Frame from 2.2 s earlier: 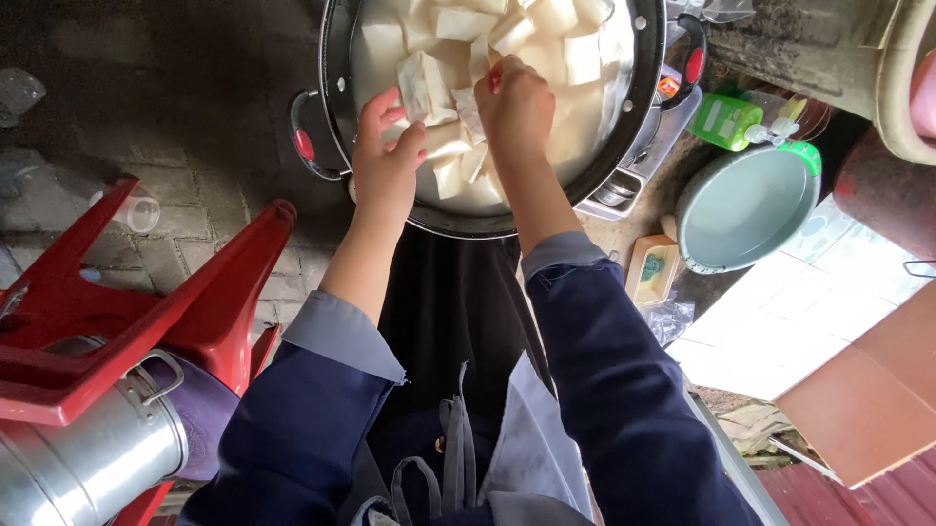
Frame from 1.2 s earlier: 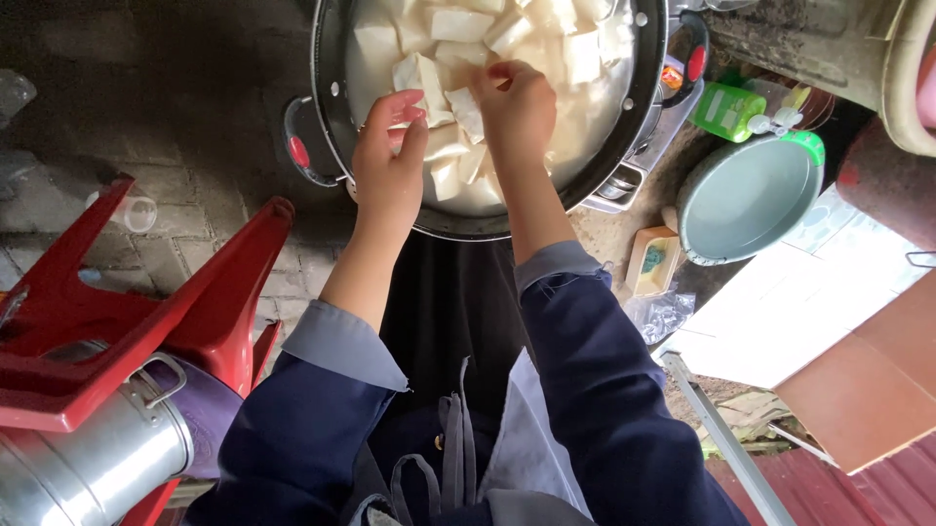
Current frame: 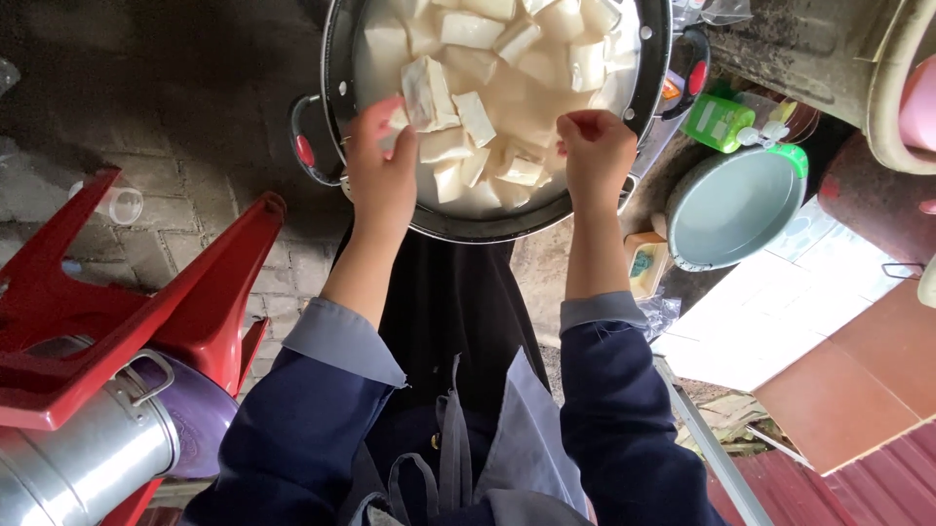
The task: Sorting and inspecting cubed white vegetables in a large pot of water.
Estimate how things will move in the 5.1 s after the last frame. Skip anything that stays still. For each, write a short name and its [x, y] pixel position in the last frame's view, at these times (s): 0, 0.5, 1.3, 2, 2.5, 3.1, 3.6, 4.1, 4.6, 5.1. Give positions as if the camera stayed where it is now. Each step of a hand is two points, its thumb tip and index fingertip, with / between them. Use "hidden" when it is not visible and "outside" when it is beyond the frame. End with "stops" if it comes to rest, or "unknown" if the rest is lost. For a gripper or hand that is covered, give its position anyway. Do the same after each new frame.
pile of white vegetable cubes: [477, 85] [477, 85] [491, 92] [491, 105] [490, 89] stops
white vegetable cube: hidden hidden hidden hidden [501, 100] [544, 267] [508, 320] [493, 343] [487, 376] [488, 388]
left hand: [413, 131]/[398, 103] [394, 27]/[382, 40] [411, 15]/[445, 34] [458, 68]/[499, 38] [482, 126]/[503, 100] [551, 238]/[574, 236] [549, 334]/[537, 294] [476, 330]/[544, 305] [473, 363]/[535, 349] [492, 367]/[541, 355]
right hand: [565, 125]/[567, 120] [605, 45]/[612, 68] [560, 57]/[533, 49] [552, 96]/[533, 42] [519, 121]/[550, 86] [513, 270]/[549, 235] [488, 317]/[513, 294] [464, 342]/[499, 299] [479, 372]/[489, 331] [489, 355]/[491, 340]

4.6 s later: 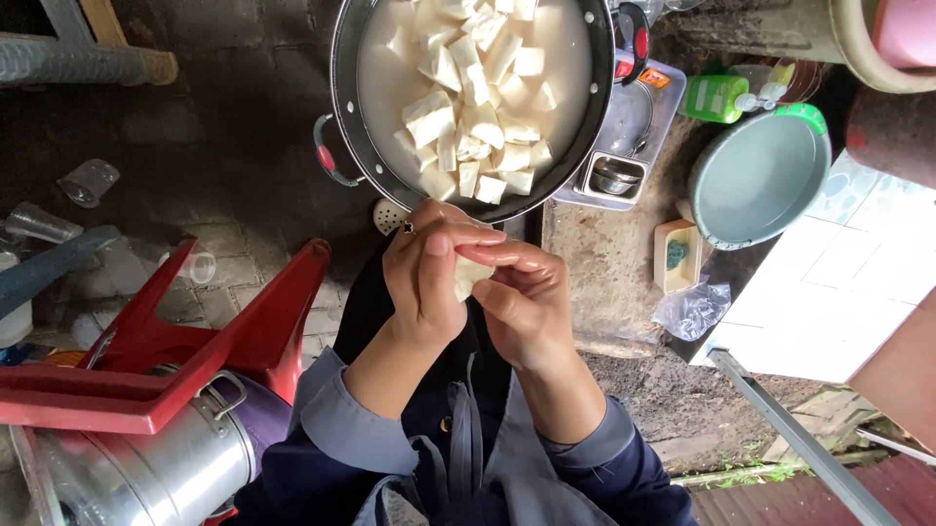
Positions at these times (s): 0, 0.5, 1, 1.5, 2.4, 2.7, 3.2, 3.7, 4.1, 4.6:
pile of white vegetable cubes: [471, 95] [471, 95] [471, 95] [471, 95] [471, 95] [471, 95] [471, 95] [466, 98] [471, 73] [472, 71]
white vegetable cube: [469, 275] [472, 284] [470, 280] [466, 271] [462, 214] [416, 170] [382, 108] hidden hidden hidden
left hand: [441, 238]/[501, 237] [458, 241]/[506, 240] [440, 242]/[505, 248] [461, 225]/[465, 163] [453, 178]/[482, 172] [409, 139]/[427, 140] [386, 96]/[381, 101] [411, 78]/[396, 80] [405, 42]/[412, 59] [418, 51]/[434, 63]
right hand: [471, 286]/[473, 248] [475, 268]/[475, 253] [486, 283]/[479, 254] [470, 280]/[475, 256] [515, 228]/[514, 190] [765, 121]/[739, 124] [613, 103]/[610, 106] [522, 80]/[545, 89] [550, 39]/[522, 57] [545, 49]/[507, 69]

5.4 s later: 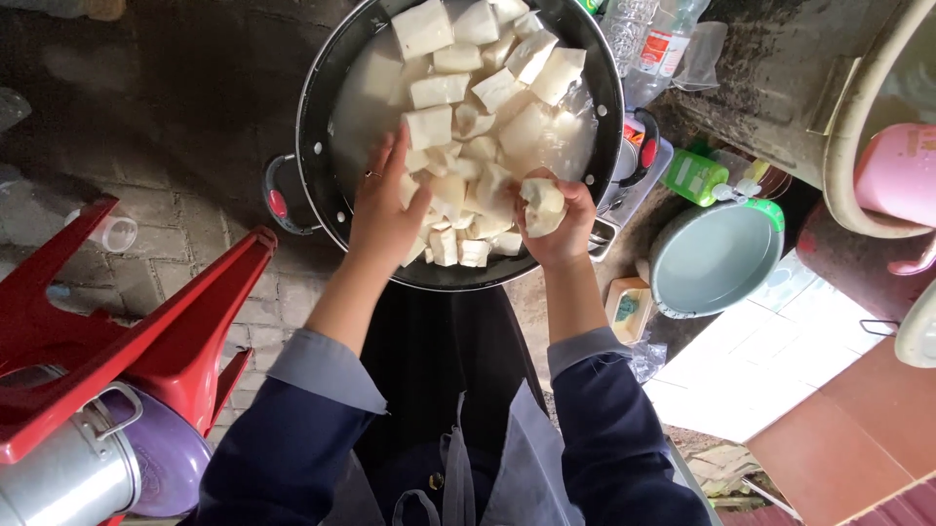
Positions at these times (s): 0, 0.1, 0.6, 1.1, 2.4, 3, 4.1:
rounded notched white vegetable chunk: [541, 206] [543, 207] [541, 250] [556, 299] [530, 320] [546, 330] [630, 349]
left hand: [429, 190]/[404, 125] [436, 190]/[436, 148] [526, 237]/[551, 213] [547, 311]/[560, 267] [516, 332]/[540, 300] [528, 347]/[557, 311] [617, 357]/[655, 344]
right hand: [564, 183]/[536, 185] [561, 186]/[536, 188] [547, 228]/[524, 230] [576, 276]/[539, 283] [558, 299]/[497, 296] [567, 298]/[520, 301] [647, 319]/[611, 306]

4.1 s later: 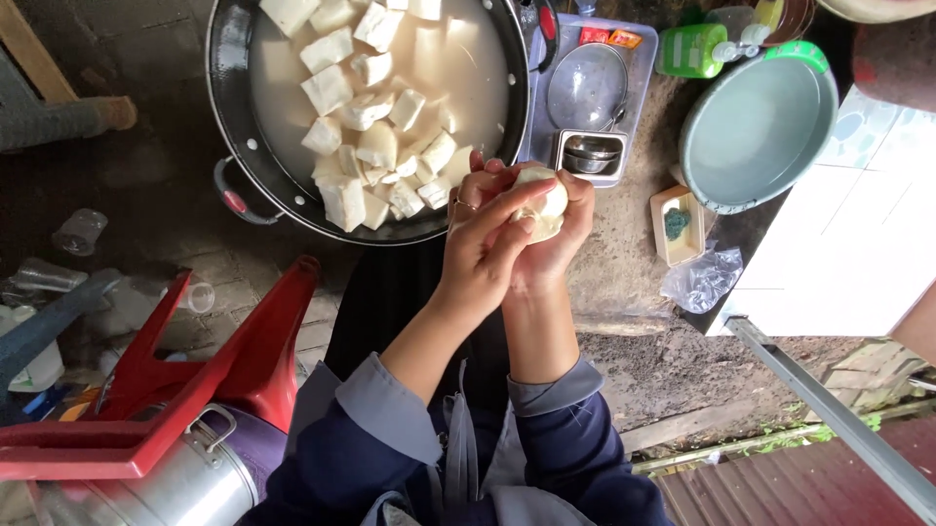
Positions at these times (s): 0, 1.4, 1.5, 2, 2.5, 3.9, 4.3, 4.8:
rounded notched white vegetable chunk: [540, 203] [571, 154] [556, 153] [476, 216] [487, 159] hidden hidden hidden
left hand: [526, 215]/[544, 182] [556, 168]/[548, 133] [551, 181]/[545, 137] [467, 205]/[466, 201] [451, 145]/[454, 151] [351, 178]/[340, 152] [327, 127]/[359, 87] [358, 147]/[387, 123]
right hand: [559, 171]/[509, 169] [590, 133]/[550, 116] [575, 139]/[540, 130] [491, 189]/[471, 201] [508, 137]/[490, 139] [347, 75]/[367, 48] [393, 92]/[385, 123] [410, 126]/[391, 147]

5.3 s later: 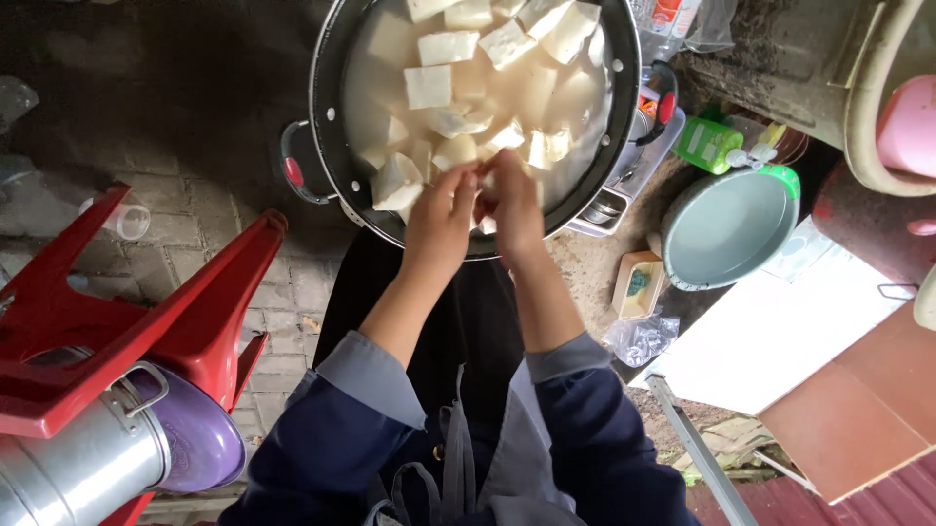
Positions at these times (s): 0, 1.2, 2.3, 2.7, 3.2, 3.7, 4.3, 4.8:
pile of white vegetable cubes: [471, 99] [481, 105] [452, 115] [460, 98] stops
white vegetable cube: hidden hidden hidden hidden [471, 199] [488, 222] [471, 176] [397, 97]
left hand: [467, 172]/[476, 164] [422, 32]/[438, 54] [415, 55]/[435, 76] [412, 96]/[394, 69] [459, 157]/[478, 164] [475, 173]/[490, 190] [469, 149]/[442, 143] [400, 124]/[369, 100]
right hand: [511, 153]/[482, 171] [523, 65]/[509, 70] [446, 38]/[483, 25] [461, 84]/[493, 52] [467, 215]/[481, 169] [504, 219]/[498, 186] [523, 189]/[512, 161] [485, 92]/[511, 65]

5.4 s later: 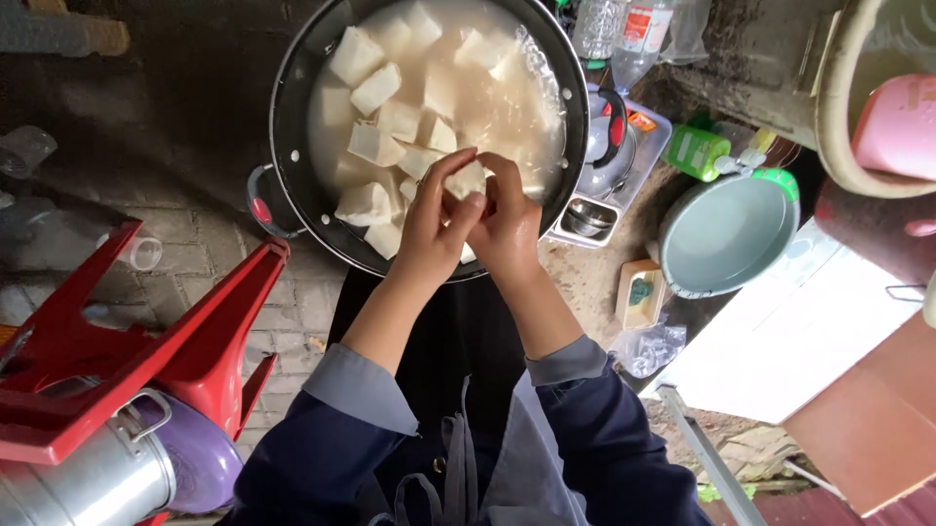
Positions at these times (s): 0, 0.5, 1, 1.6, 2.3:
white vegetable cube: [465, 180] [470, 218] [456, 270] [436, 291] [451, 160]
left hand: [477, 191]/[464, 144] [489, 235]/[478, 211] [440, 221]/[462, 248] [424, 249]/[441, 272] [424, 197]/[423, 177]
right hand: [454, 192]/[480, 160] [464, 227]/[490, 203] [443, 299]/[465, 255] [456, 294]/[446, 286] [533, 260]/[545, 235]

